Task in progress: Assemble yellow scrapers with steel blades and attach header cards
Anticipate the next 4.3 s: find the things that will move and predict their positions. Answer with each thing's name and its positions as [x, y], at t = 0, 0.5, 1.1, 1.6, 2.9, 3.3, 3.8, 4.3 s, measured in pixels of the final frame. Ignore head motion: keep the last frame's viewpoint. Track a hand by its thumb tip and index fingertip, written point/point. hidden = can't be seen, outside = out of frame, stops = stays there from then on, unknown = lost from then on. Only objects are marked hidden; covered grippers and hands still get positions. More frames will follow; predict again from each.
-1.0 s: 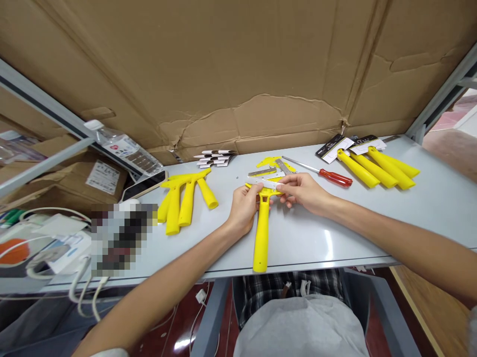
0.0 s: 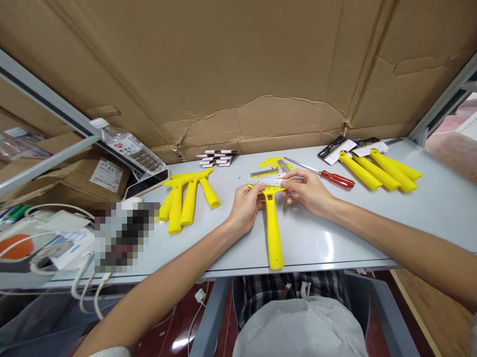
yellow scraper handle: [273, 226] [279, 224] [282, 224] [284, 223] [289, 221] [288, 223] [283, 226] [285, 225]
left hand: [270, 183]/[271, 183] [270, 182]/[272, 183] [269, 183]/[271, 184] [270, 180]/[272, 182] [278, 190]/[273, 182] [279, 189]/[275, 183] [271, 184]/[268, 186] [271, 184]/[270, 185]
right hand: [279, 183]/[284, 180] [283, 182]/[286, 179] [282, 182]/[286, 178] [284, 177]/[286, 175] [285, 173]/[288, 177] [286, 178]/[288, 180] [281, 180]/[284, 178] [284, 183]/[285, 175]

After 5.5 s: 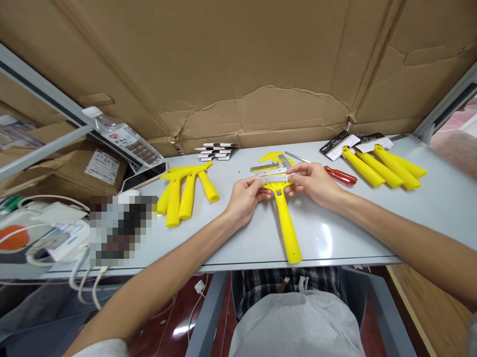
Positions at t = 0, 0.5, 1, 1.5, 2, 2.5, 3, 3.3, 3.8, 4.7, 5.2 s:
yellow scraper handle: [285, 220] [291, 214] [302, 191] [299, 193] [299, 198] [294, 206] [292, 206] [290, 211] [289, 211] [291, 215] [292, 214]
steel scraper blade: [274, 178] [278, 173] [295, 154] [292, 157] [290, 162] [284, 168] [283, 168] [285, 170] hidden hidden hidden
yellow plastic clamp plate: hidden hidden [281, 178] [285, 176] [252, 160] [251, 161] [248, 152] [281, 174] [281, 173] [280, 177] [281, 180]
left hand: [270, 181]/[269, 181] [268, 178]/[269, 177] [250, 171]/[253, 168] [279, 179]/[282, 180] [251, 165]/[255, 151] [250, 156]/[244, 143] [245, 151]/[237, 148] [273, 170]/[263, 168] [272, 170]/[263, 170] [275, 177]/[274, 175] [274, 180]/[274, 177]
right hand: [285, 178]/[287, 173] [291, 175]/[293, 163] [308, 157]/[312, 146] [307, 159]/[312, 148] [303, 164]/[307, 154] [297, 170]/[301, 163] [296, 171]/[300, 163] [293, 173]/[296, 167] [292, 174]/[296, 167] [292, 175]/[291, 169] [293, 170]/[288, 170]

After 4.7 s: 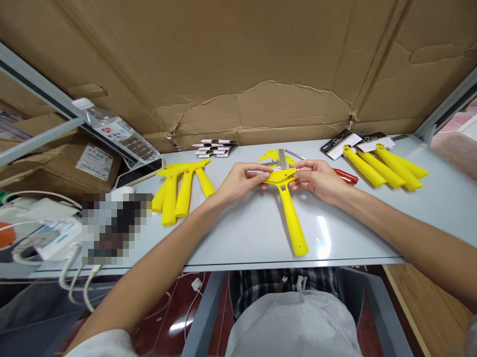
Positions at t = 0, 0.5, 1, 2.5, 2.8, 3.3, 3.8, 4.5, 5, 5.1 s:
yellow scraper handle: [291, 214] [292, 214] [291, 209] [252, 198] [253, 200] [251, 199] [252, 201] [255, 214] stops
steel scraper blade: hidden hidden [284, 166] [264, 159] [269, 161] [268, 160] [271, 161] hidden hidden hidden
yellow plastic clamp plate: [281, 176] [281, 178] [283, 172] [260, 163] [266, 167] [265, 165] [267, 167] [281, 184] stops
left hand: [275, 176]/[274, 174] [274, 178]/[274, 176] [275, 170]/[274, 168] [264, 166]/[260, 173] [271, 170]/[265, 178] [270, 169]/[264, 180] [271, 171]/[265, 184] [282, 190]/[274, 204] stops
right hand: [292, 174]/[292, 168] [293, 168]/[289, 168] [293, 170]/[295, 162] [308, 163]/[302, 163] [296, 176]/[288, 178] [311, 163]/[301, 164] [308, 166]/[302, 171] [285, 176]/[283, 177] [284, 179]/[280, 182] [284, 179]/[280, 182]

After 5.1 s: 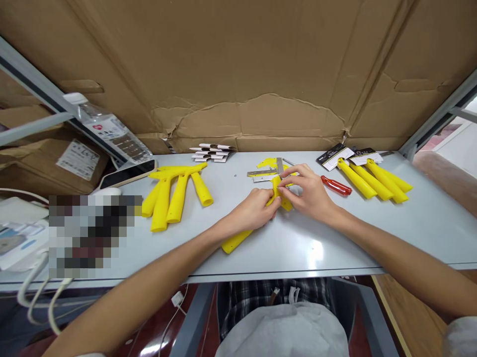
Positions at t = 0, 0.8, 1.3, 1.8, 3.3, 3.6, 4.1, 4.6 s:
yellow scraper handle: [253, 221] [253, 221] [253, 221] [253, 221] [255, 217] [255, 215] [256, 210] [256, 208]
yellow plastic clamp plate: [280, 193] [283, 195] [283, 195] [283, 196] [278, 184] [276, 181] [278, 178] [279, 178]
left hand: [281, 197]/[274, 213] [284, 199]/[276, 213] [284, 198]/[276, 213] [284, 199]/[276, 215] [282, 187]/[275, 204] [278, 183]/[276, 200] [277, 196]/[265, 164] [275, 194]/[273, 170]
right hand: [283, 187]/[279, 190] [281, 185]/[285, 180] [278, 190]/[280, 181] [277, 193]/[280, 182] [277, 187]/[277, 192] [279, 187]/[285, 193] [282, 184]/[285, 190] [281, 184]/[283, 189]

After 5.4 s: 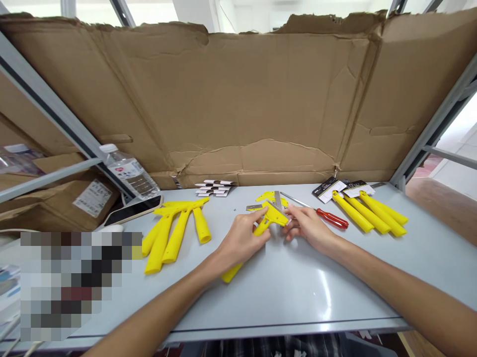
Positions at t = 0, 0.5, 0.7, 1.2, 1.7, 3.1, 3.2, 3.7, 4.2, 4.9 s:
yellow scraper handle: [249, 245] [241, 235] [240, 236] [242, 240] [243, 239] [249, 249] [249, 248] [251, 252] [251, 251] [244, 240]
steel scraper blade: [278, 209] [265, 196] [264, 196] [267, 200] [267, 200] [273, 206] [273, 206] [276, 209] [275, 208] [262, 200]
yellow plastic clamp plate: [275, 213] [262, 201] [262, 201] [265, 206] [265, 205] [270, 211] [270, 211] [273, 215] [272, 214] [261, 205]
left hand: [269, 231]/[273, 214] [260, 214]/[256, 214] [260, 215]/[256, 216] [267, 218]/[258, 223] [266, 219]/[258, 225] [273, 228]/[265, 228] [273, 229]/[265, 229] [279, 234]/[270, 233] [278, 234]/[269, 232] [263, 218]/[257, 222]
right hand: [284, 204]/[280, 216] [302, 191]/[296, 194] [295, 208]/[289, 205] [296, 215]/[283, 214] [290, 220]/[286, 224] [284, 219]/[284, 223] [284, 220]/[284, 223] [284, 222]/[284, 224] [284, 220]/[285, 222] [312, 199]/[315, 202]

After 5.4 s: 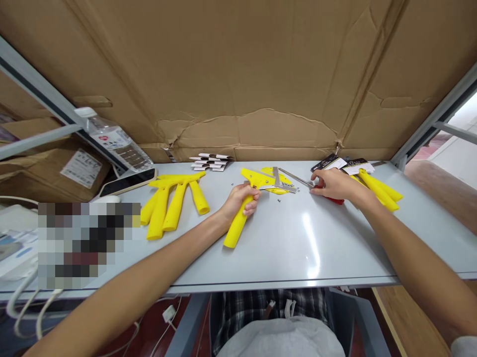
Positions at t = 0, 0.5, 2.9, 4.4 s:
steel scraper blade: [259, 173] [255, 172] [255, 173] [250, 172]
red-handled screwdriver: [313, 187] [311, 167] hidden [287, 162]
right hand: [312, 191]/[312, 184] [315, 171]/[319, 170] unknown

